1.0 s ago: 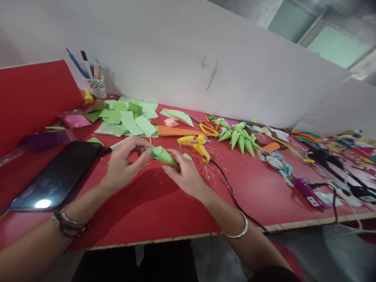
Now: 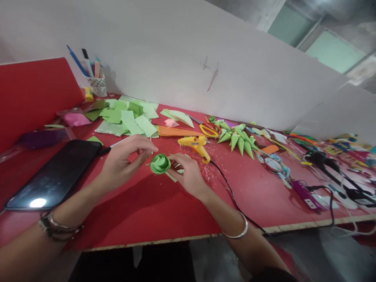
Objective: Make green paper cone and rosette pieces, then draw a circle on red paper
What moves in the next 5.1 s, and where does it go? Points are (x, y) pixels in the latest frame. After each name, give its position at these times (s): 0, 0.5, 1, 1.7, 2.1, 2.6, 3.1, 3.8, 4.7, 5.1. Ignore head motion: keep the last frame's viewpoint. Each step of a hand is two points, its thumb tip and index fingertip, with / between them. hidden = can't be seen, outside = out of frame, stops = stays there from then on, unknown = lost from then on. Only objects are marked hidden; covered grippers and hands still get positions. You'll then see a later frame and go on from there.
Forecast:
green paper rosette cone: (160, 164) (166, 168) (170, 168) (169, 168) (164, 171) (164, 172) (164, 172) (163, 173) (162, 175) (161, 179)
left hand: (150, 152)/(156, 152) (144, 150)/(150, 153) (151, 153)/(156, 154) (149, 158)/(144, 173) (162, 187)/(170, 158) (164, 177)/(168, 164) (165, 183)/(167, 163) (165, 183)/(167, 165) (166, 183)/(170, 156) (170, 194)/(176, 176)
right hand: (166, 169)/(164, 163) (167, 169)/(164, 165) (167, 171)/(162, 166) (166, 171)/(163, 169) (165, 174)/(162, 170) (164, 175)/(161, 172) (162, 175)/(161, 171) (162, 176)/(160, 172) (164, 178)/(163, 176) (163, 180)/(160, 177)

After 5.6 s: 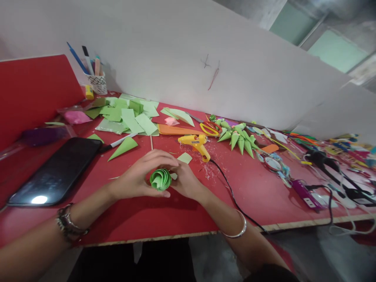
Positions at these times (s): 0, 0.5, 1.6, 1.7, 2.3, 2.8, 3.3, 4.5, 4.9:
green paper rosette cone: (160, 179) (159, 177) (147, 161) (147, 161) (148, 156) (155, 152) (161, 150) (155, 157) (160, 164)
left hand: (170, 192)/(178, 172) (170, 189)/(173, 177) (158, 156)/(157, 141) (158, 156)/(158, 142) (154, 154)/(159, 141) (151, 148)/(159, 146) (158, 153)/(162, 146) (161, 166)/(159, 151) (166, 172)/(166, 156)
right hand: (164, 178)/(159, 175) (160, 180)/(160, 175) (152, 190)/(160, 193) (152, 189)/(160, 192) (157, 177)/(159, 187) (156, 175)/(147, 186) (157, 171)/(149, 178) (156, 177)/(158, 161) (160, 173)/(157, 162)

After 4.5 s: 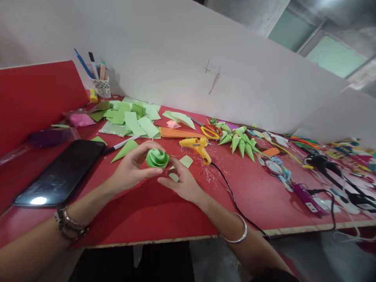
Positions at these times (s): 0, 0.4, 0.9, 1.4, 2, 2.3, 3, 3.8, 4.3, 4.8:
green paper rosette cone: (157, 159) (163, 166) (164, 167) (165, 165) (160, 161) (158, 163) (160, 161) (152, 172) (167, 160) (160, 159)
left hand: (164, 168)/(162, 153) (169, 174)/(169, 159) (169, 177)/(171, 159) (169, 175)/(169, 158) (152, 148)/(152, 154) (60, 162)/(63, 156) (50, 180)/(52, 154) (118, 193)/(111, 151) (178, 168)/(180, 146) (169, 166)/(171, 152)
right hand: (158, 179)/(160, 164) (162, 175)/(160, 164) (160, 178)/(155, 177) (160, 177)/(159, 181) (159, 178)/(155, 175) (159, 179)/(154, 177) (160, 177)/(157, 176) (155, 186)/(150, 183) (160, 176)/(157, 177) (158, 181)/(160, 188)

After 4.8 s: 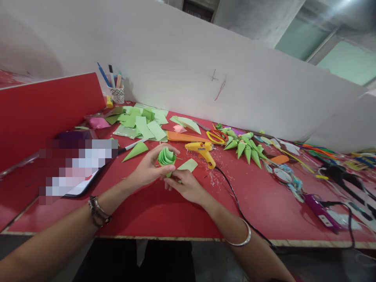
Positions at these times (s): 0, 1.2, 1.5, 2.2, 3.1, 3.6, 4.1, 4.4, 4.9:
left hand: (175, 166)/(177, 154) (170, 156)/(173, 146) (172, 154)/(173, 154) (172, 157)/(177, 157) (160, 146)/(168, 143) (161, 143)/(168, 145) stops
right hand: (164, 180)/(166, 187) (165, 177)/(161, 185) (165, 178)/(161, 186) (166, 178)/(161, 185) (165, 178)/(167, 188) (166, 177)/(165, 186) (167, 176)/(166, 187) (166, 175)/(165, 184) (168, 182)/(159, 192)

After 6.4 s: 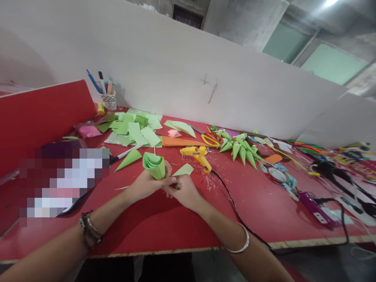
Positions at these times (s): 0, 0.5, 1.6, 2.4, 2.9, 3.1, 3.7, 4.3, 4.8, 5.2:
green paper rosette cone: (154, 166) (163, 160) (146, 186) stops
small clear bag with pale pink contents: (174, 133) (174, 133) (176, 133) (173, 143) (176, 169) (169, 173) (167, 179) (164, 171) (168, 179) (169, 185)
left hand: (177, 177)/(167, 179) (172, 170)/(164, 167) (177, 136)/(178, 136) (174, 142)/(176, 140) (172, 173)/(180, 162) (173, 177)/(178, 164) (177, 185)/(175, 171) (169, 176)/(169, 161) (165, 179)/(175, 160) (165, 181)/(177, 166)
right hand: (160, 187)/(165, 196) (160, 186)/(159, 193) (157, 199)/(160, 208) (168, 174)/(167, 173) (175, 167)/(173, 174) (172, 169)/(170, 179) (175, 178)/(178, 187) (175, 174)/(174, 174) (165, 180)/(162, 179) (163, 185)/(162, 185)

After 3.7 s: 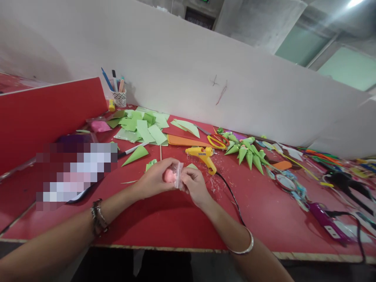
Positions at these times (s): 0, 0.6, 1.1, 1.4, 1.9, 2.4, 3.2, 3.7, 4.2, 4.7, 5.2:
green paper rosette cone: (150, 166) (150, 166) (150, 166) (150, 166) (150, 166) (150, 166) (150, 166) (150, 166) (155, 161) (159, 156) (161, 166)
small clear bag with pale pink contents: (173, 175) (170, 168) (174, 176) (174, 182) (175, 170) (177, 177) (166, 167) stops
left hand: (181, 183)/(181, 169) (174, 173)/(175, 159) (170, 176)/(180, 159) (170, 178)/(182, 165) (176, 171)/(176, 157) (174, 177)/(179, 164) unknown
right hand: (180, 176)/(183, 185) (181, 172)/(180, 172) (170, 177)/(167, 177) (168, 182)/(166, 182) (181, 165)/(178, 169) (171, 180)/(170, 179) (185, 164)/(177, 163) (182, 167)/(173, 164) (177, 169)/(175, 180) (180, 168)/(173, 180) (178, 168)/(173, 166)

